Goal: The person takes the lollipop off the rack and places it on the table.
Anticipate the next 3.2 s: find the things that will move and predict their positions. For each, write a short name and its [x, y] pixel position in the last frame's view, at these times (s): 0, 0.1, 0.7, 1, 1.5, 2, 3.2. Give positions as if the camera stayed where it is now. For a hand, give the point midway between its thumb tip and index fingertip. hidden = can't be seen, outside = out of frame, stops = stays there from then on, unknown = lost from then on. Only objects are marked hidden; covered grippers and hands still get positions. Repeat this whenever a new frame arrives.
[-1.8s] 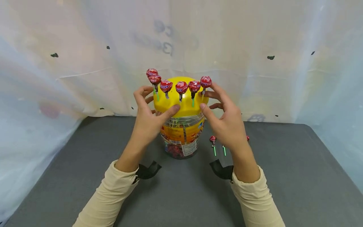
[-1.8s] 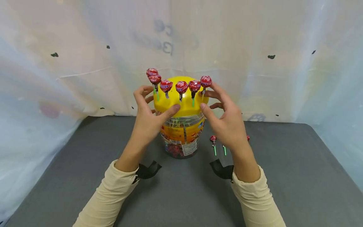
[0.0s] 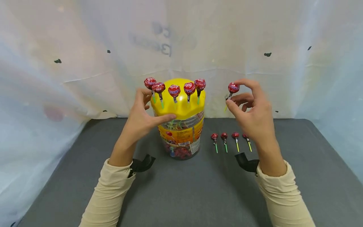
red lollipop with yellow stick: [231, 93] [238, 104] [263, 131] [269, 137] [269, 145] [266, 138] [264, 149]
right hand: [231, 90] [236, 103] [258, 129] [265, 135] [264, 143] [263, 137] [230, 112]

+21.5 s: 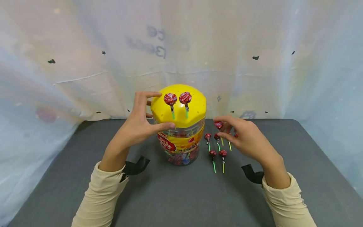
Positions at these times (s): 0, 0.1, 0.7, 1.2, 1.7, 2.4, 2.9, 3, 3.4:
red lollipop with yellow stick: [221, 131] [221, 137] [233, 153] [235, 158] stops
left hand: [164, 109] [163, 109] [163, 109] [163, 109] [163, 109] [164, 110] [169, 116] [168, 117] [171, 109]
right hand: [214, 130] [216, 137] [227, 153] [231, 158] [231, 159] [232, 158] [231, 155] [231, 154] [220, 135]

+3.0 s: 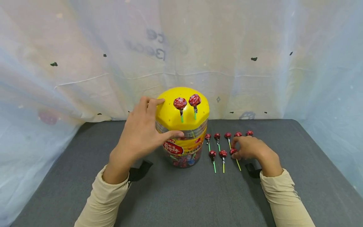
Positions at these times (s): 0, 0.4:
left hand: [169, 118] [171, 110]
right hand: [231, 154] [220, 135]

